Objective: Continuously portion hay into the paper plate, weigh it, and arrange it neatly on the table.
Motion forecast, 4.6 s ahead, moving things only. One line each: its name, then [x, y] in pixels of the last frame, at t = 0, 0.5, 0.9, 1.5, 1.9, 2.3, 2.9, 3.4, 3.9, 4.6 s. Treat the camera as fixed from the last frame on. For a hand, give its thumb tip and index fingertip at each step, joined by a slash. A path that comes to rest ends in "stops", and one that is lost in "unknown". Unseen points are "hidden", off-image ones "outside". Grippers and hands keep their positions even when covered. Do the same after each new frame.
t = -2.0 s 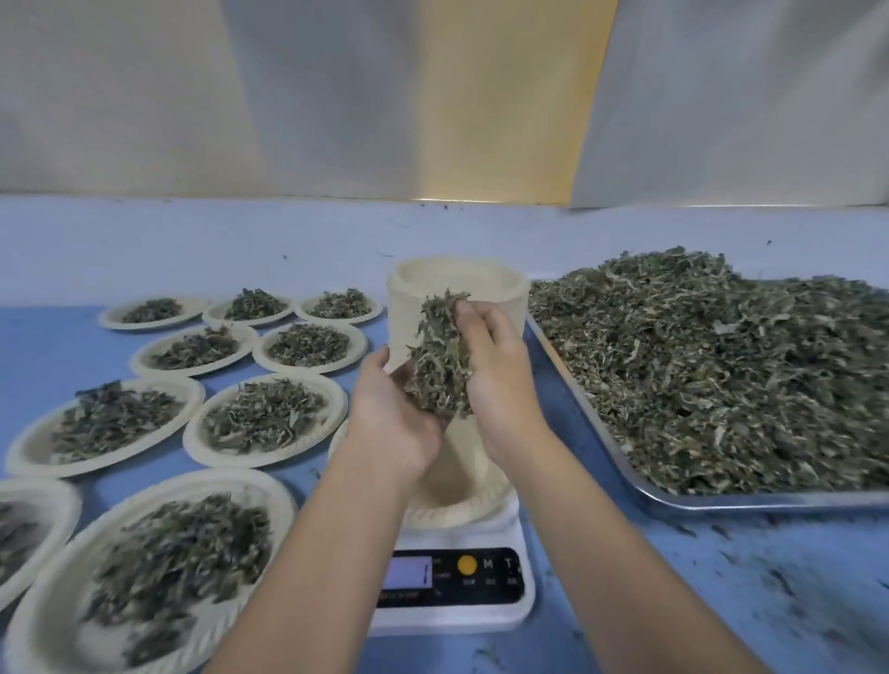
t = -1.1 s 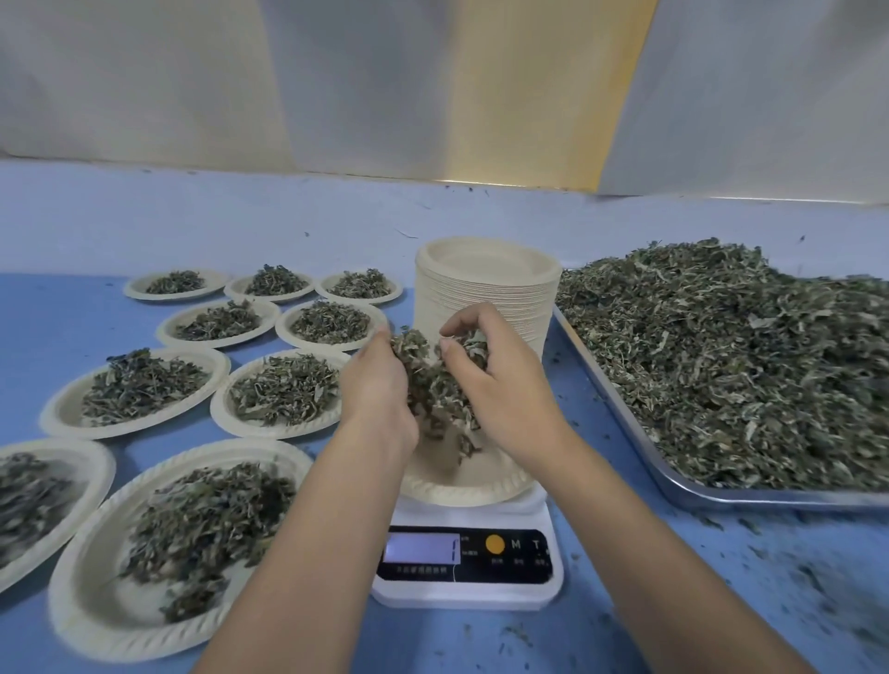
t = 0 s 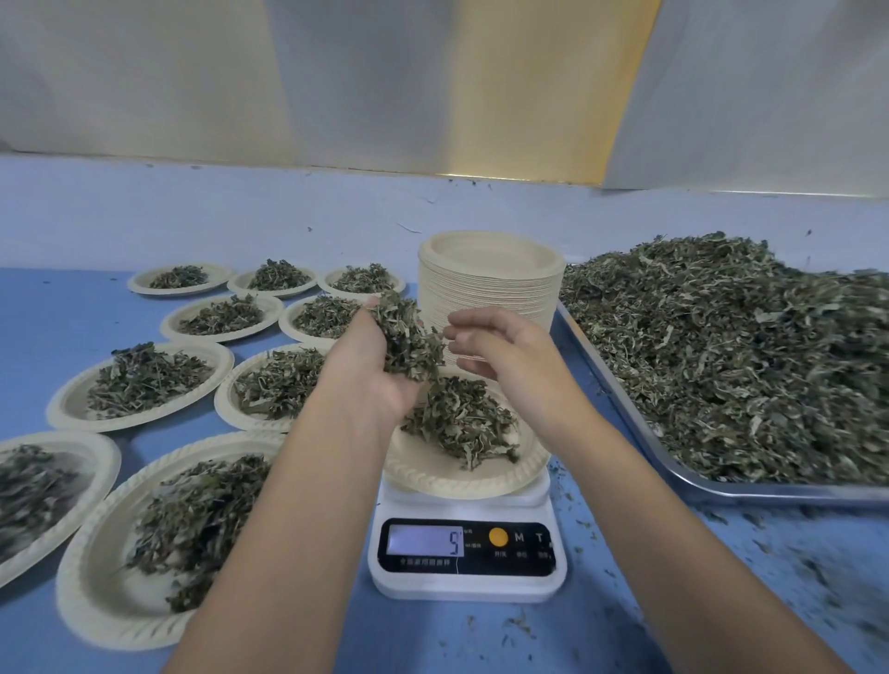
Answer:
handful of dried green hay: [407, 338] [407, 339] [401, 337] [392, 334] [397, 337] [409, 346] [421, 344] [421, 353] [410, 358] [402, 358]
left hand: [408, 304]/[427, 304] [408, 305]/[430, 305] [390, 306]/[418, 305] [372, 306]/[398, 298] [376, 298]/[407, 304] [383, 295]/[421, 310] [397, 306]/[417, 312] [388, 295]/[415, 311] [377, 303]/[400, 318] [370, 308]/[394, 320]
right hand: [460, 338]/[446, 318] [450, 373]/[426, 323] [440, 374]/[426, 319] [437, 398]/[415, 332] [448, 369]/[434, 328] [443, 370]/[436, 320] [416, 353]/[420, 299] [449, 336]/[455, 323] [464, 345]/[483, 381] [473, 308]/[479, 338]

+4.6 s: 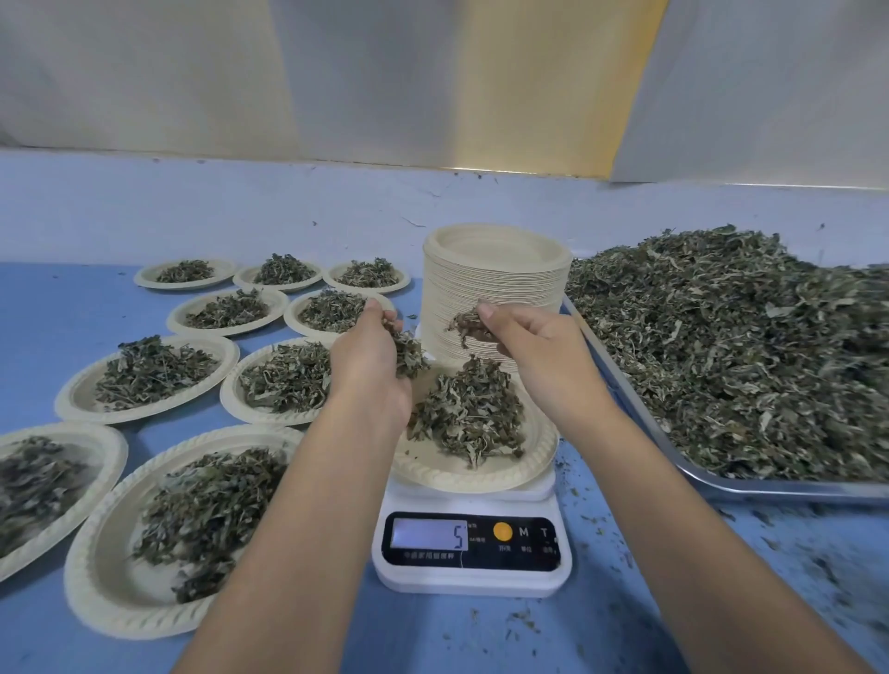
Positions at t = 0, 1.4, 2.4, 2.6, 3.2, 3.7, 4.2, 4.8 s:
handful of dried green hay: [407, 352] [410, 349] [419, 348] [406, 348] [405, 352] [406, 351] [405, 350] [448, 337]
left hand: [375, 301]/[398, 313] [394, 301]/[407, 310] [402, 281]/[412, 301] [385, 283]/[398, 300] [384, 291]/[402, 306] [386, 291]/[402, 306] [384, 294]/[400, 307] [433, 312]/[461, 304]
right hand: [478, 301]/[484, 331] [477, 336]/[451, 324] [460, 336]/[458, 317] [461, 338]/[454, 326] [462, 339]/[454, 336] [459, 340]/[452, 340] [459, 340]/[449, 342] [458, 314]/[454, 315]

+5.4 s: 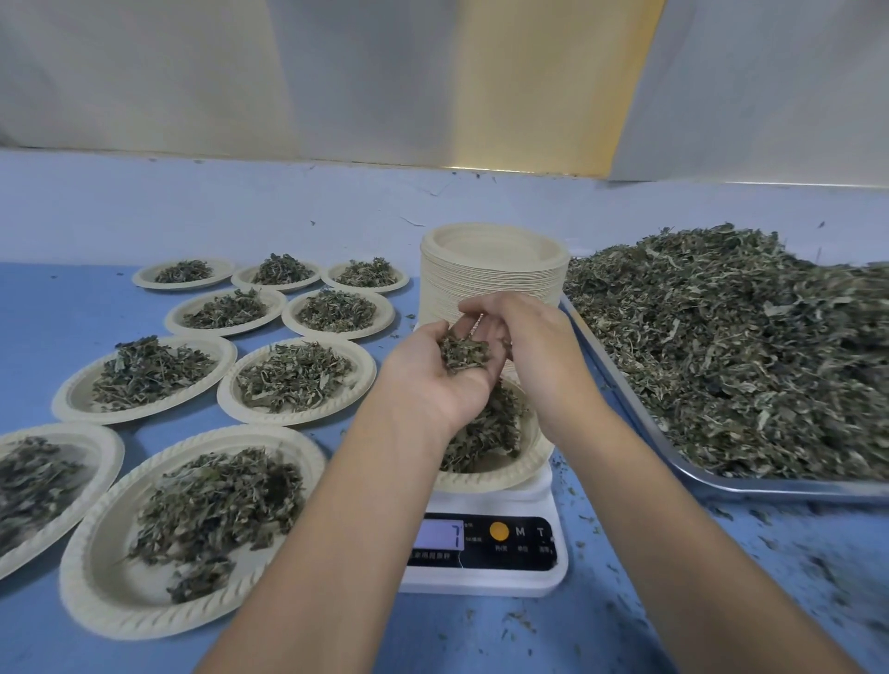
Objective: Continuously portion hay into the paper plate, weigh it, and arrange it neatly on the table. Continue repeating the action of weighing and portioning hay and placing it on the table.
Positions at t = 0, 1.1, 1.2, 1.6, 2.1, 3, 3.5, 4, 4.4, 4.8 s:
beige paper plate: [465, 429] [465, 429] [465, 429] [465, 429] [465, 429] [465, 429] [362, 383] [188, 304] [139, 302] [118, 305]
left hand: [454, 320]/[482, 309] [694, 288]/[719, 321] [696, 305]/[724, 334] [686, 326]/[701, 317] [521, 306]/[555, 282] [385, 365]/[400, 341] [315, 342]/[326, 332] [131, 302]/[129, 293] [80, 324]/[79, 330] unknown
right hand: [484, 305]/[456, 308] [707, 311]/[701, 300] [708, 319]/[702, 307] [704, 321]/[695, 306] [568, 300]/[552, 279] [531, 364]/[506, 348] [441, 321]/[416, 308] [258, 316]/[255, 315] [214, 298]/[225, 297] [206, 287]/[207, 297]

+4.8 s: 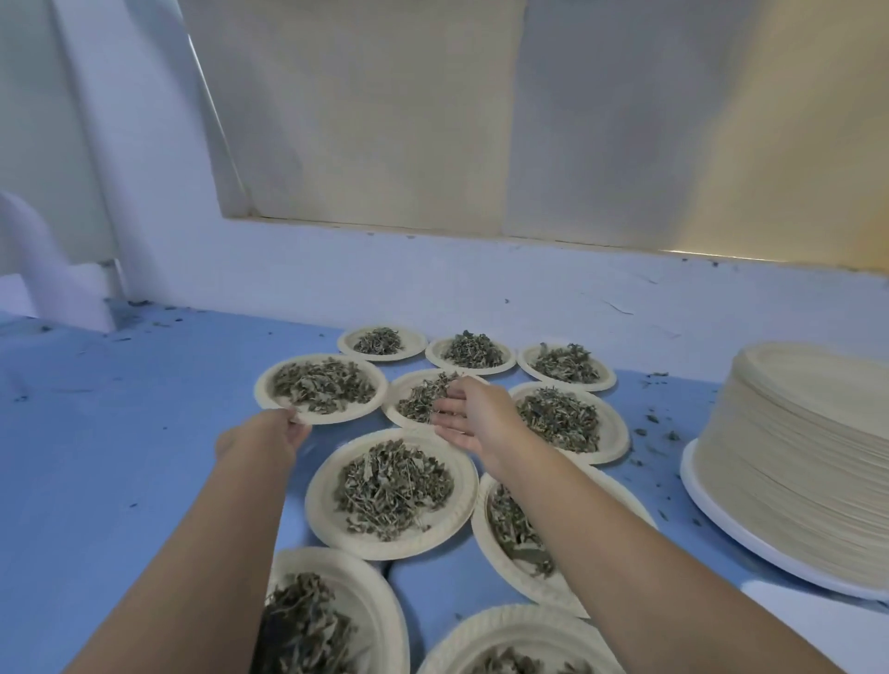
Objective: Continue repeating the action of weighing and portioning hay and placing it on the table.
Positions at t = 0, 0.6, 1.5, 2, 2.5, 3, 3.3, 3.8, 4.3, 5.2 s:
beige paper plate: [369, 398] [328, 387] stops
beige paper plate: [831, 389] [831, 389] [831, 389] [831, 389] [865, 392] outside outside outside outside outside
right hand: [452, 388]/[441, 392] [446, 397]/[435, 397] [642, 435]/[619, 421] outside/[849, 403] outside/[838, 413] outside/[850, 388] outside outside outside outside

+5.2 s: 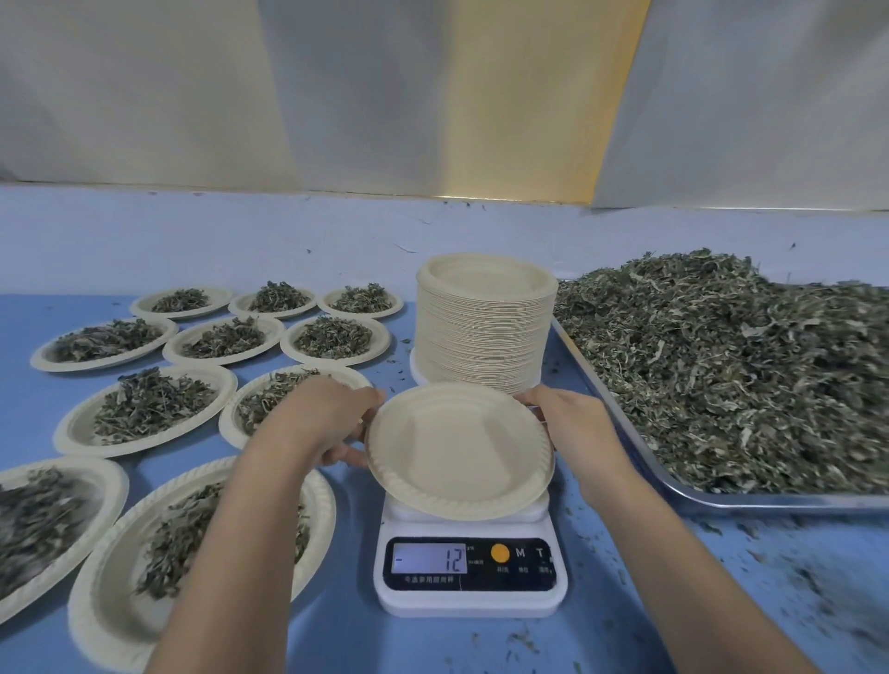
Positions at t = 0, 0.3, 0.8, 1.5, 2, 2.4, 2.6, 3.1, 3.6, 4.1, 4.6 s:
handful of dried green hay: hidden hidden hidden hidden hidden [640, 405] [656, 406] [665, 371] [572, 326] [449, 358] [476, 373]
left hand: [378, 392]/[377, 426] [387, 392]/[373, 429] [546, 354]/[568, 372] [616, 351]/[649, 359] [624, 367]/[658, 372] [611, 373]/[643, 378] [604, 381]/[630, 383] [631, 364]/[633, 370] [494, 315]/[528, 316] [378, 308]/[416, 302] [453, 331]/[444, 328]
right hand: [527, 394]/[521, 415] [527, 389]/[532, 414] [643, 378]/[638, 357] [619, 392]/[631, 365] [624, 411]/[613, 391] [635, 390]/[633, 391] [677, 364]/[665, 365] [708, 337]/[671, 341] [610, 292]/[569, 292] [477, 319]/[441, 323] [493, 337]/[472, 338]

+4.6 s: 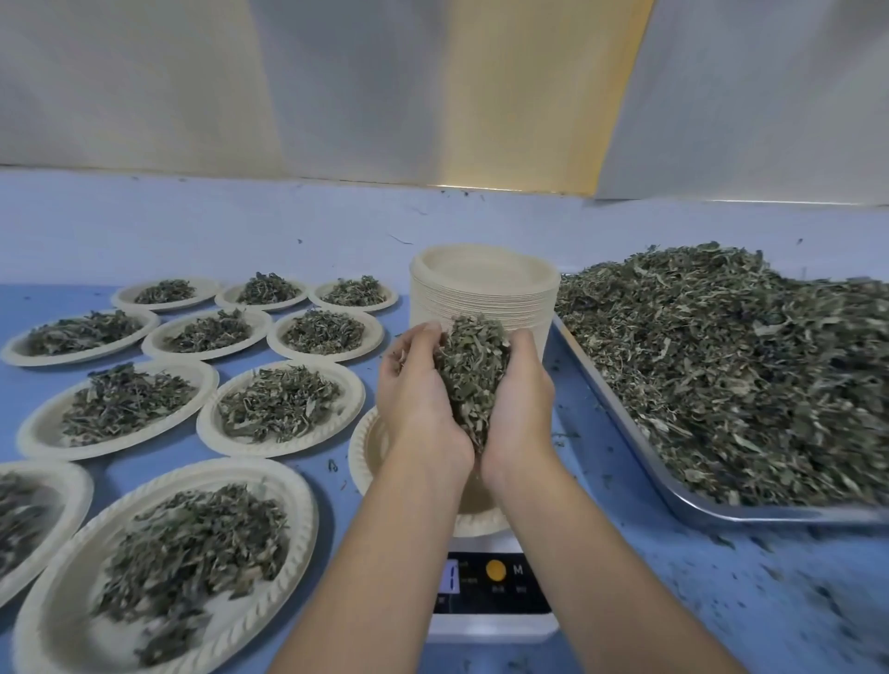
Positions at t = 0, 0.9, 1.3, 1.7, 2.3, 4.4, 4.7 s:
handful of dried green hay: [472, 372] [467, 407] [461, 437] [455, 432] [458, 440] stops
left hand: [448, 326]/[438, 323] [365, 321]/[370, 317] [365, 318]/[372, 314] [354, 326]/[362, 320] [346, 338]/[356, 326] unknown
right hand: [490, 333]/[468, 334] [453, 347]/[443, 358] [427, 375]/[414, 391] [438, 343]/[415, 351] [470, 306]/[443, 310] [613, 330]/[620, 298] [516, 333]/[506, 316]

